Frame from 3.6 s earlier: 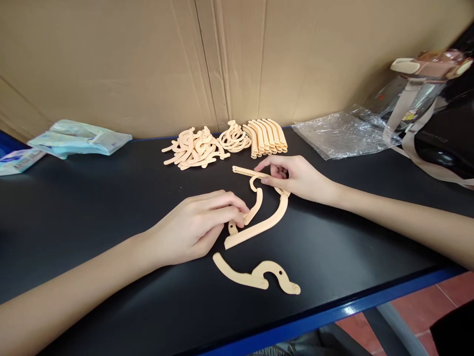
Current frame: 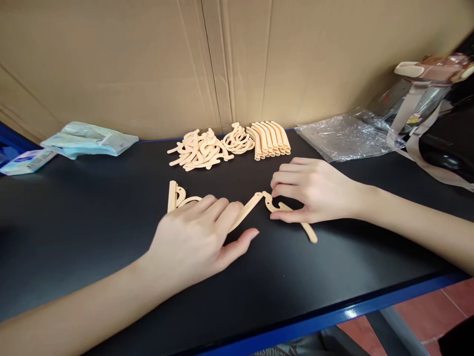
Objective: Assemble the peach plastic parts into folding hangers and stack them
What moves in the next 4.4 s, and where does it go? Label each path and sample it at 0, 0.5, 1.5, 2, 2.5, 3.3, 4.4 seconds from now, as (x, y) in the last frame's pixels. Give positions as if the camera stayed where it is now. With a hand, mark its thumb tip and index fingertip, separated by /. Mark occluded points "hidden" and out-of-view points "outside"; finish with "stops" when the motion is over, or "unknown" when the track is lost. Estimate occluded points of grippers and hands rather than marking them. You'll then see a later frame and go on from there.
peach folding hanger body: (211, 210) (197, 212) (198, 210) (197, 209) (205, 209) stops
peach swan-shaped hanger clip: (287, 211) (274, 178) (274, 196) (273, 203) stops
left hand: (248, 224)/(239, 209) (237, 220)/(253, 206) (247, 215)/(233, 229) (246, 214)/(230, 229) (258, 221)/(240, 234) (248, 214)/(243, 221) (249, 214)/(242, 220)
right hand: (272, 212)/(282, 200) (277, 182)/(271, 184) (271, 201)/(273, 205) (270, 212)/(277, 210) (264, 217)/(273, 219) (262, 213)/(282, 209) (264, 211)/(284, 210)

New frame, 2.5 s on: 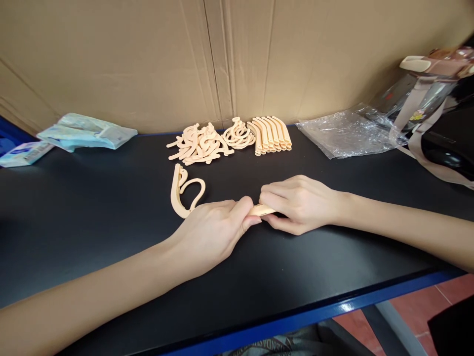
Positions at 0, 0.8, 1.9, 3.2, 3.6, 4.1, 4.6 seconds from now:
peach folding hanger body: (204, 203) (200, 200) (203, 200) (204, 202) (208, 200) (209, 201) (225, 206)
peach swan-shaped hanger clip: (273, 196) (274, 193) (275, 195) (254, 180) (255, 203) (255, 202) (258, 196)
left hand: (257, 215)/(239, 228) (247, 208)/(242, 215) (248, 208)/(241, 214) (242, 218)/(248, 218) (249, 222)/(252, 218) (251, 222)/(250, 219) (225, 181)/(229, 182)
right hand: (263, 212)/(272, 213) (261, 208)/(281, 203) (263, 206)/(283, 205) (261, 212)/(269, 179) (263, 230)/(268, 201) (262, 227)/(265, 201) (270, 201)/(263, 196)

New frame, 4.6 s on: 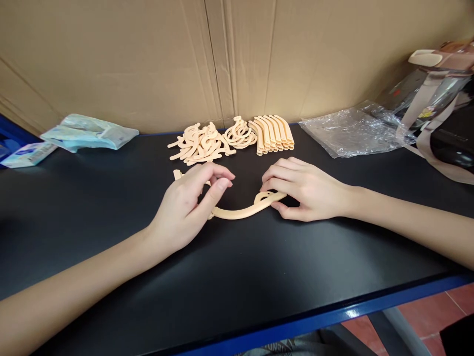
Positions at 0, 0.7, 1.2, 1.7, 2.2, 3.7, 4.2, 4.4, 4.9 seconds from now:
peach folding hanger body: (227, 208) (266, 224) (268, 224) (199, 199) (177, 182) (166, 178) stops
peach swan-shaped hanger clip: (261, 197) (230, 219) (241, 215) (176, 203) (159, 188) hidden (151, 184) stops
peach swan-shaped hanger clip: hidden hidden hidden hidden hidden (205, 127) (263, 197) stops
left hand: (227, 182)/(231, 183) (234, 231)/(264, 203) (246, 226)/(263, 198) (186, 213)/(188, 181) (167, 194)/(166, 167) (206, 150)/(199, 159) (259, 226)/(246, 231) (263, 228)/(245, 225) (205, 144)/(188, 159)
right hand: (273, 203)/(266, 197) (273, 185)/(267, 183) (274, 199)/(275, 202) (272, 190)/(275, 196) (270, 194)/(272, 200) (270, 191)/(272, 196) (269, 190)/(261, 191) (269, 192)/(262, 194) (268, 192)/(260, 195)

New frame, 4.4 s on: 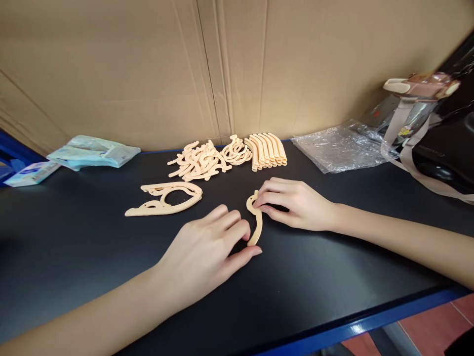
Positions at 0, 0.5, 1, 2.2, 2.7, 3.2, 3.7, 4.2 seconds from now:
peach swan-shaped hanger clip: hidden hidden (195, 152) (249, 213) (249, 215) stops
peach hanger hook: hidden hidden hidden hidden (237, 148) (238, 147) (248, 184) (240, 203)
left hand: (258, 245)/(241, 243) (203, 163)/(188, 177) (199, 159)/(194, 171) (248, 229)/(239, 243) (243, 218)/(231, 234) (242, 219)/(231, 233) (233, 202)/(223, 217) (250, 211)/(247, 178)
right hand: (263, 209)/(258, 211) (262, 209)/(256, 212) (263, 209)/(256, 211) (264, 176)/(259, 177) (244, 150)/(244, 152) (243, 139)/(246, 143) (262, 200)/(265, 203) (263, 210)/(263, 212)

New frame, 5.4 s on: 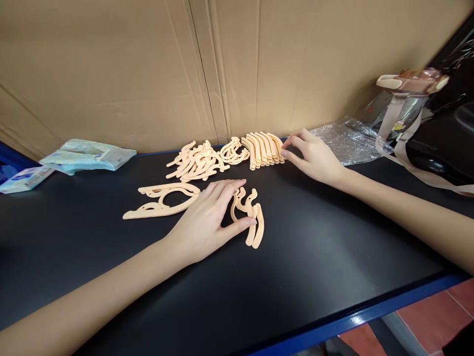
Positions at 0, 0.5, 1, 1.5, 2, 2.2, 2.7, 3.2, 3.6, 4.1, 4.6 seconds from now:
peach curved hanger arm: (278, 146) (279, 146) (259, 131) (249, 181) stops
left hand: (255, 219)/(246, 184) (253, 210)/(243, 182) (242, 199)/(235, 172) (243, 200)/(239, 180) (243, 201)/(238, 188) stops
right hand: (283, 152)/(281, 151) (284, 153)/(280, 150) (278, 154)/(276, 147) (268, 174)/(266, 178) (283, 153)/(278, 150) (283, 153)/(279, 153) (288, 155)/(285, 148) (295, 145)/(292, 143) (294, 145)/(292, 142) (286, 151)/(278, 149) (286, 151)/(278, 150)

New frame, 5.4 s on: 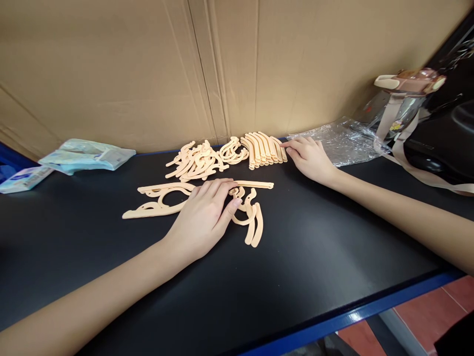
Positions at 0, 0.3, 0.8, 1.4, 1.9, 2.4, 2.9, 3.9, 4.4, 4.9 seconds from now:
peach hanger hook: (238, 213) (238, 213) (238, 213) (238, 213) (236, 221) stops
peach curved hanger arm: (281, 146) (288, 144) (294, 142) (268, 207) (264, 212) (250, 179) stops
left hand: (239, 198)/(239, 188) (239, 197)/(238, 188) (240, 199)/(240, 192) (243, 202)/(243, 194) (246, 213)/(236, 217) (230, 192)/(225, 191) (217, 194)/(229, 188) (223, 192)/(225, 189) (223, 192)/(225, 189) (230, 199)/(239, 202)
right hand: (289, 148)/(279, 150) (292, 149)/(294, 156) (299, 146)/(295, 140) (272, 171)/(268, 175) (267, 219)/(288, 206) (267, 183)/(268, 182) (263, 185)/(264, 182) (261, 191)/(256, 186) (261, 189)/(256, 184) (263, 192)/(254, 188)

